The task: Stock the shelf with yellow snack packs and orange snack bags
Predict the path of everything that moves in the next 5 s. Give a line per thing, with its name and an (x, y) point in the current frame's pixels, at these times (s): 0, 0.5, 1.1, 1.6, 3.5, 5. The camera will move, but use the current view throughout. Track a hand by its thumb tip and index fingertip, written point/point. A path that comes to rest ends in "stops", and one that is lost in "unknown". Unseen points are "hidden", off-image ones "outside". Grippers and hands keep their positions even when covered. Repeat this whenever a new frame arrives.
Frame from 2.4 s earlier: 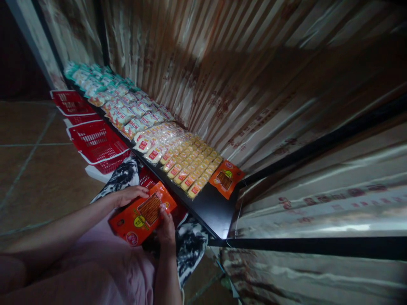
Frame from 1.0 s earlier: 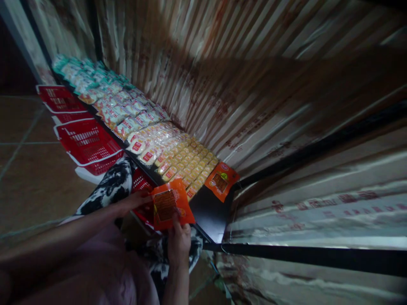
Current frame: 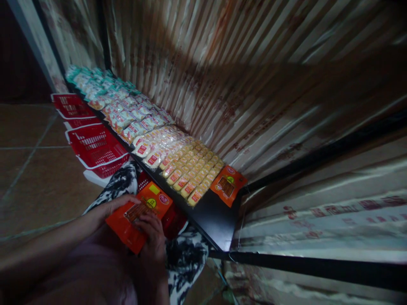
orange snack bag: (140, 215) (138, 205) (153, 206) (169, 201) (213, 238) (216, 216)
left hand: (142, 203)/(145, 207) (144, 187)/(149, 196) (160, 189)/(161, 192) (173, 196)/(174, 192) (197, 227)/(203, 227) (202, 213)/(207, 211)
right hand: (139, 233)/(137, 223) (149, 223)/(143, 211) (163, 220)/(167, 204) (155, 224)/(179, 204) (213, 252)/(209, 246) (217, 233)/(215, 226)

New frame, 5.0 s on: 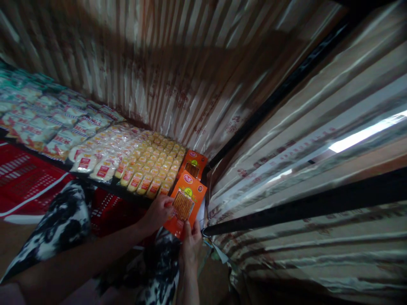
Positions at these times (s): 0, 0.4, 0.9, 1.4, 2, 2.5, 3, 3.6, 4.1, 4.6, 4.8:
orange snack bag: (185, 203) (192, 197) (192, 193) (193, 185) (194, 174) (195, 169) stops
left hand: (171, 207)/(176, 202) (179, 201)/(182, 194) (181, 199)/(184, 194) (183, 192)/(185, 189) (188, 185)/(189, 181) (189, 180)/(190, 177) (190, 179)/(189, 175) (189, 180)/(188, 174) (189, 179)/(189, 173) (192, 182)/(189, 173) (194, 184)/(190, 175)
right hand: (188, 219)/(187, 212) (192, 213)/(194, 205) (194, 210)/(196, 203) (194, 204)/(197, 197) (197, 193)/(200, 187) (199, 187)/(200, 182) stops

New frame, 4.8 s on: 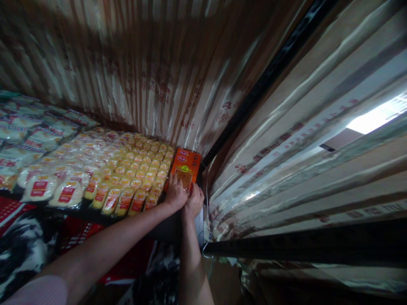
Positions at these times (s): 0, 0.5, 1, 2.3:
orange snack bag: (184, 169) (185, 169) (184, 170) (179, 176)
left hand: (186, 190)/(182, 180) (184, 189)/(182, 181) (184, 190)/(182, 181) (178, 229)/(184, 232)
right hand: (190, 191)/(193, 183) (189, 192)/(191, 183) (190, 192)/(192, 184) (180, 228)/(182, 212)

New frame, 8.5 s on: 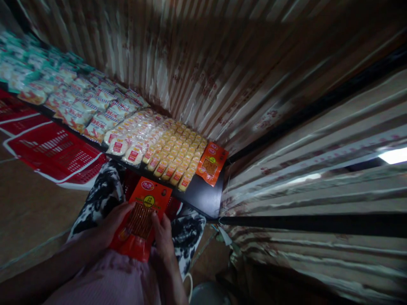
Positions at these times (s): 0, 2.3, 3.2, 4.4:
orange snack bag: (142, 217) (198, 217) (190, 211) (199, 208)
left hand: (136, 204)/(136, 206) (201, 215)/(203, 212) (201, 206)/(201, 209) (201, 202)/(202, 199)

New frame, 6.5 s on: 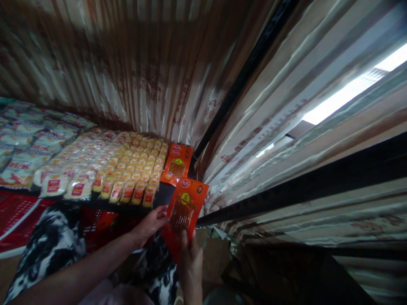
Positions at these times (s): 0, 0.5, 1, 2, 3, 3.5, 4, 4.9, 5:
orange snack bag: (183, 213) (180, 210) (178, 204) (176, 201) (179, 192) (180, 185) (179, 177) (177, 171) (177, 171)
left hand: (175, 218)/(173, 210) (169, 213)/(164, 213) (166, 208)/(162, 207) (168, 209)/(166, 206) (168, 207)/(166, 193) (170, 204)/(169, 190) (172, 193)/(171, 184) (172, 188)/(172, 180) (172, 188)/(172, 179)
right hand: (185, 230)/(179, 226) (183, 225)/(180, 223) (181, 222)/(180, 218) (183, 216)/(180, 213) (183, 211)/(182, 203) (185, 203)/(184, 194) (184, 194)/(183, 186) (182, 187)/(181, 180) (182, 187)/(181, 181)

